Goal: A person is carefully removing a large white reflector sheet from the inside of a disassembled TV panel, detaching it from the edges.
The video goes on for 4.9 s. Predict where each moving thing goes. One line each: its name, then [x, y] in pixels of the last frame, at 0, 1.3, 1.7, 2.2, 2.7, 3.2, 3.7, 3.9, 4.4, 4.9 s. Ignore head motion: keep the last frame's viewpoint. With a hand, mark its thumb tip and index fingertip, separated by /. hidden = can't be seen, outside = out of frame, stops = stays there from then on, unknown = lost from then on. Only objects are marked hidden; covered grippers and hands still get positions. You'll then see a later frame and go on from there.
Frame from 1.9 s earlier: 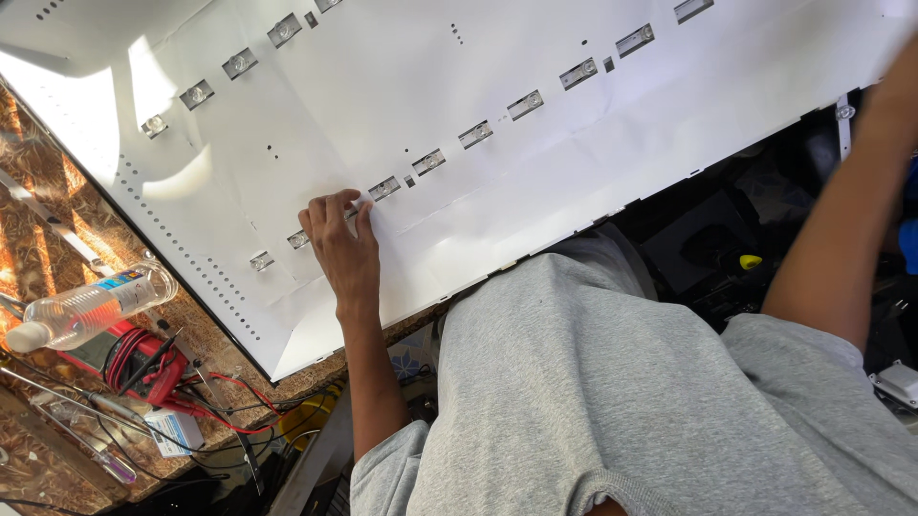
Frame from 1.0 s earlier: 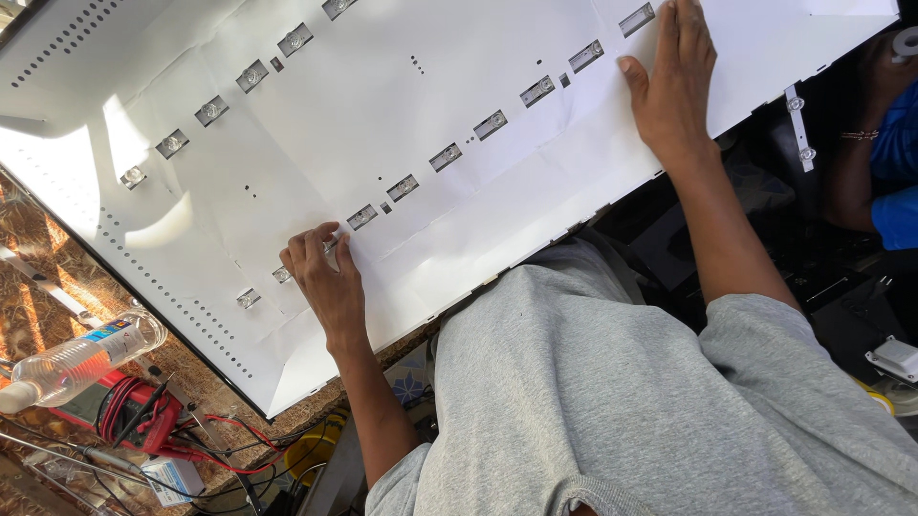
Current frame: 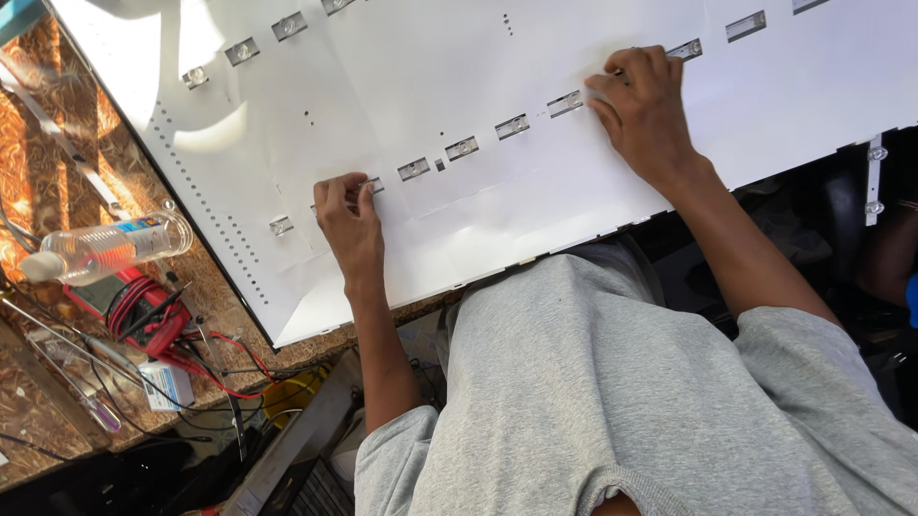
large white reflector sheet: [480, 79] [479, 87] [478, 86] [474, 88] [474, 89] [473, 89] [471, 89] [471, 90] [514, 81] [485, 71]
left hand: [369, 195]/[369, 186] [387, 200]/[386, 177] [361, 209]/[354, 193] [371, 208]/[358, 193] [297, 236]/[284, 226] [283, 241]/[269, 237] [280, 241]/[270, 237] [278, 240]/[271, 236] [291, 229]/[284, 225] [283, 234]/[273, 234]
right hand: [595, 108]/[594, 89] [431, 180]/[406, 169] [413, 179]/[407, 178] [413, 179]/[401, 174] [419, 177]/[409, 178] [409, 179]/[408, 174] [415, 175]/[414, 177] [417, 174]/[414, 178] [436, 166]/[434, 176] [419, 177]/[414, 169]

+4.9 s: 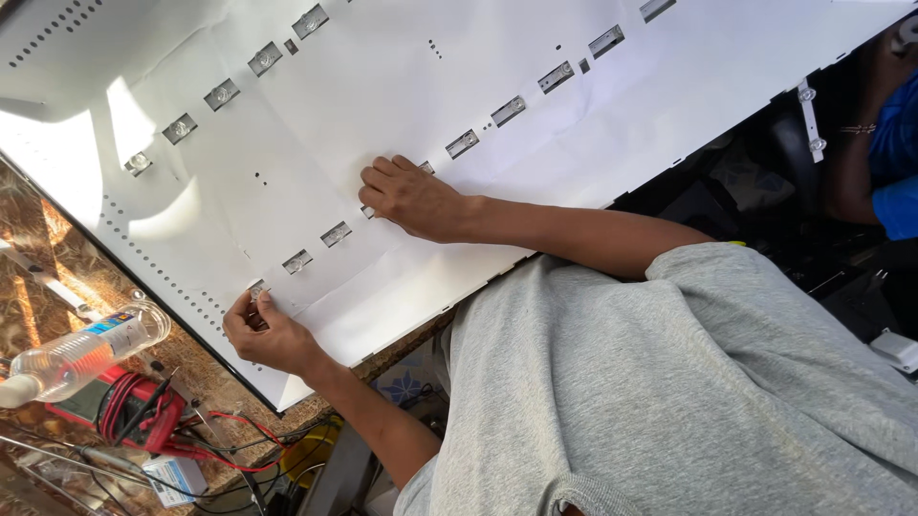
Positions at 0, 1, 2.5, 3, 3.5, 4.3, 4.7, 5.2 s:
large white reflector sheet: [422, 100] [428, 107] [417, 123] [419, 124] [422, 120] [421, 123] [423, 122] [432, 114]
right hand: [382, 215]/[374, 209] [385, 218]/[381, 214] [435, 162]/[417, 166] [436, 163]/[417, 167] [384, 221]/[373, 210] [380, 213]/[378, 212] [439, 153]/[427, 149] [425, 190]/[418, 180]

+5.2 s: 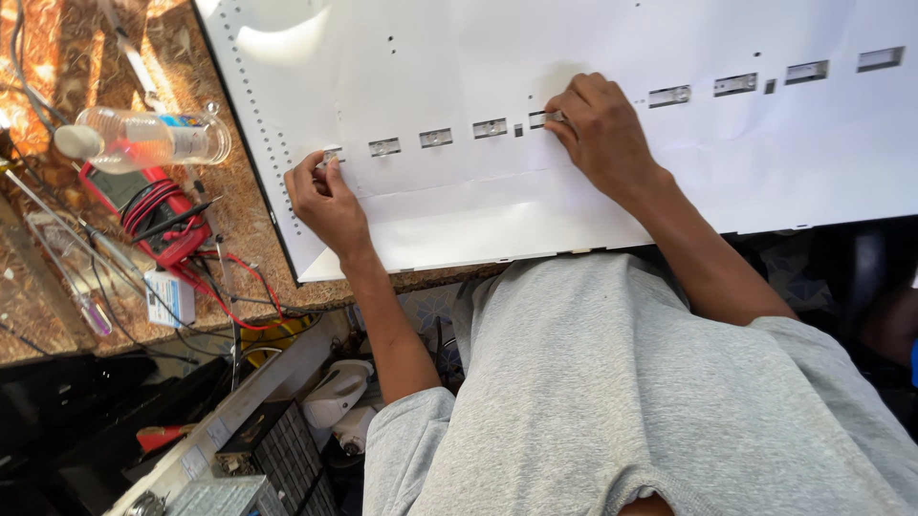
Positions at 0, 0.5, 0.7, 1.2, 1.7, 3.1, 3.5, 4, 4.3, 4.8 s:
right hand: [550, 133]/[552, 120] [553, 123]/[559, 120] [593, 115]/[596, 105] [692, 112]/[707, 102] [695, 109]/[696, 91] [713, 87]/[732, 92] [729, 76]/[748, 90] [727, 78]/[747, 91] [720, 83]/[742, 94] [716, 90]/[731, 99]

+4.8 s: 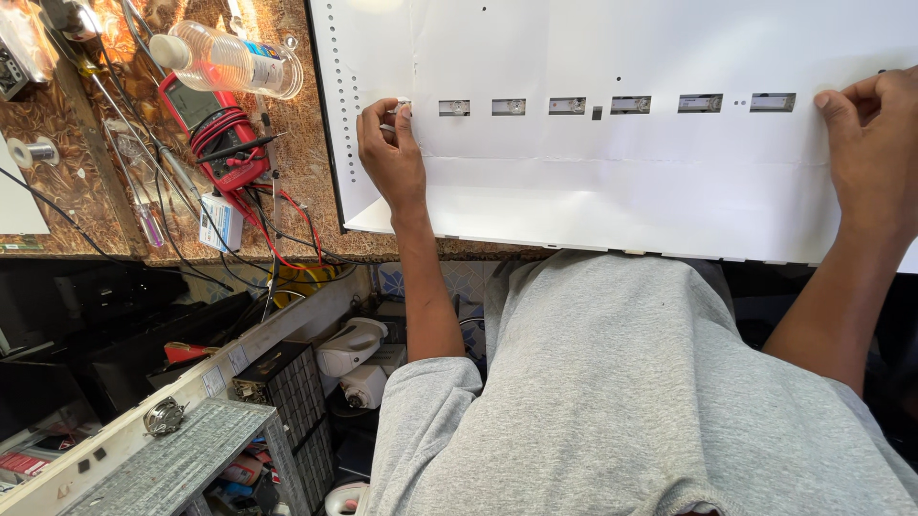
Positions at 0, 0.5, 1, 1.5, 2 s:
large white reflector sheet: [703, 49] [703, 44] [722, 52] [725, 29] [727, 33]
left hand: [402, 114]/[398, 112] [385, 120]/[388, 113] [413, 112]/[409, 112] [418, 110]/[401, 104] [422, 112]/[404, 106]
right hand: [827, 100]/[842, 112] [827, 99]/[843, 110] [832, 118]/[850, 118] outside outside

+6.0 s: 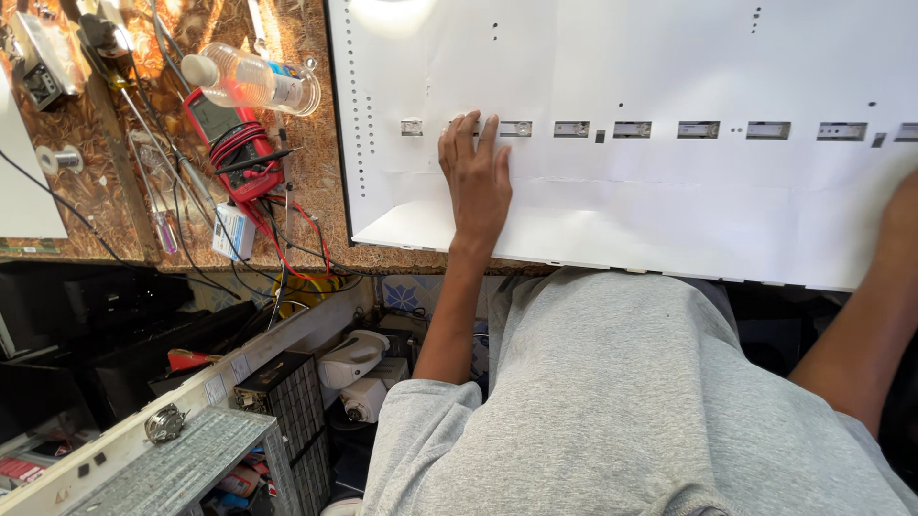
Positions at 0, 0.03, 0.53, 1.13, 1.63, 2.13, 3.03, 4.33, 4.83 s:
large white reflector sheet: [703, 75] [702, 74] [695, 84] [683, 85] [685, 85] [680, 85] [706, 41] stops
left hand: [506, 154]/[497, 126] [508, 156]/[500, 126] [536, 170]/[551, 132] [537, 190]/[594, 146] [551, 183]/[570, 148] [567, 179]/[583, 137] [513, 214]/[500, 199] [118, 473]/[104, 476] [137, 451]/[125, 450]
right hand: [917, 174]/outside [917, 174]/outside [857, 158]/[886, 108] [740, 160]/[772, 111] [611, 178]/[596, 134] [594, 236]/[592, 187] [571, 249]/[587, 253] [431, 301]/[419, 311] [436, 300]/[425, 309]

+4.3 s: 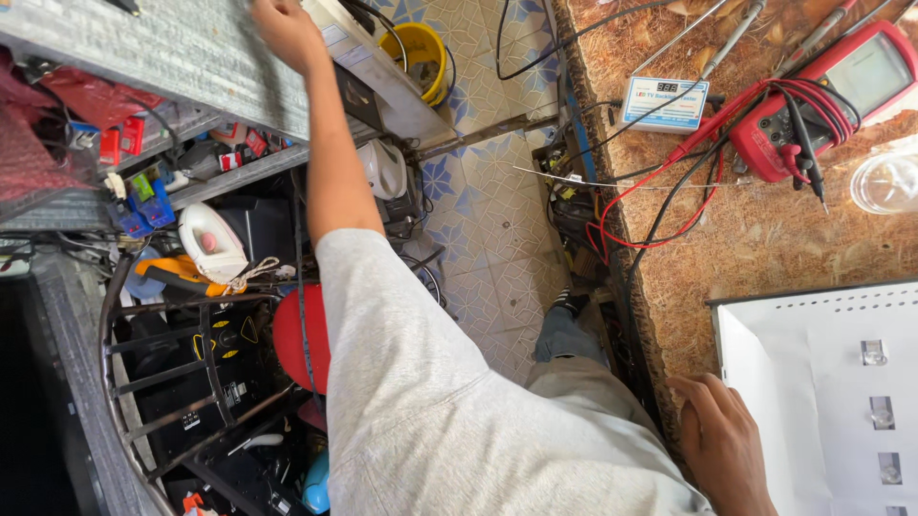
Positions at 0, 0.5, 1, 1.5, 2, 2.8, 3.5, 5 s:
large white reflector sheet: [846, 416] [846, 416] [846, 416] [846, 416] [846, 416] [846, 416] [846, 416] [808, 493]
left hand: outside outside [704, 246]/[698, 246] outside [865, 436]/[895, 440] [781, 324]/[845, 323] [781, 332]/[856, 329] [818, 453]/[829, 458]
right hand: [695, 411]/[670, 392] [687, 407]/[668, 393] [745, 438]/[718, 412] outside outside outside outside outside

